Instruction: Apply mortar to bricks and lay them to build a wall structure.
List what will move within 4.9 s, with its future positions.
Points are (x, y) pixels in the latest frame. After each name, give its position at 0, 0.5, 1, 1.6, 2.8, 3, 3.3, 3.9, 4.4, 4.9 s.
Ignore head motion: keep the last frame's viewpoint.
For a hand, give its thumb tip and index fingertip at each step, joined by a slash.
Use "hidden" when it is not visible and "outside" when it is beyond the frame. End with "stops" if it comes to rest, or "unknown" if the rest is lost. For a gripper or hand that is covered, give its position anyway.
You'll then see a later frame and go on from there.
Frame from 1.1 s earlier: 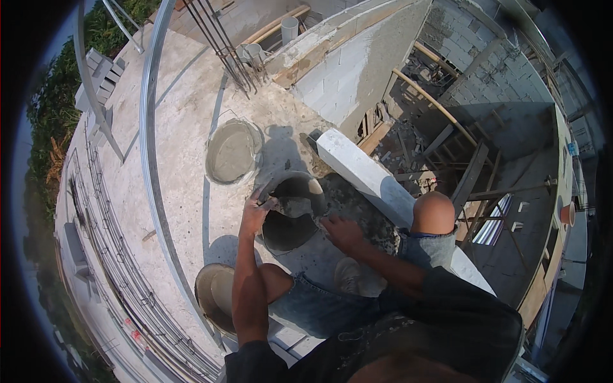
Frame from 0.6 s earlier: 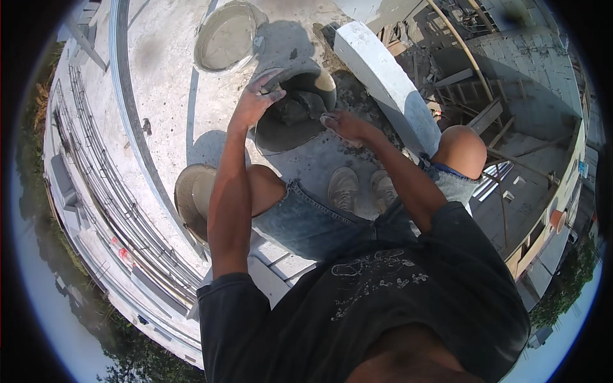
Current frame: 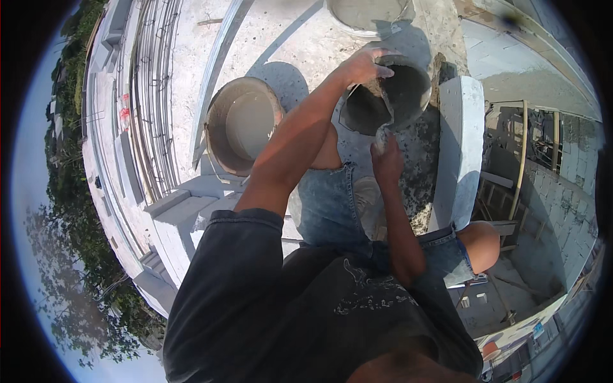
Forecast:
mortar trowel with pale handle: (385, 120) (378, 97) (369, 93) (367, 92) (389, 82) (400, 84) (370, 98) (390, 106) (409, 103) (421, 96)
dark mortar mixing bucket: (385, 94) (358, 70) (358, 70) (358, 70) (358, 70) (382, 79) (388, 83) (386, 84) (387, 80) (390, 78)
clear plastic cup: hidden hidden (251, 131) (325, 70) hidden hidden hidden hidden hidden hidden
left hand: (392, 74)/(397, 53) (315, 29)/(300, 18) (238, 131)/(245, 124) (310, 58)/(315, 64) (316, 60)/(313, 71) (349, 47)/(342, 48) (372, 49)/(367, 45) (368, 46)/(364, 46) (367, 41)/(365, 42) (375, 41)/(373, 43)
right hand: (378, 140)/(392, 128) (381, 121)/(393, 105) (379, 118)/(384, 105) (374, 114)/(380, 103) (394, 117)/(399, 104) (398, 110)/(401, 99) (371, 130)/(373, 124) (394, 127)/(400, 125) (411, 125)/(423, 117) (422, 120)/(421, 107)

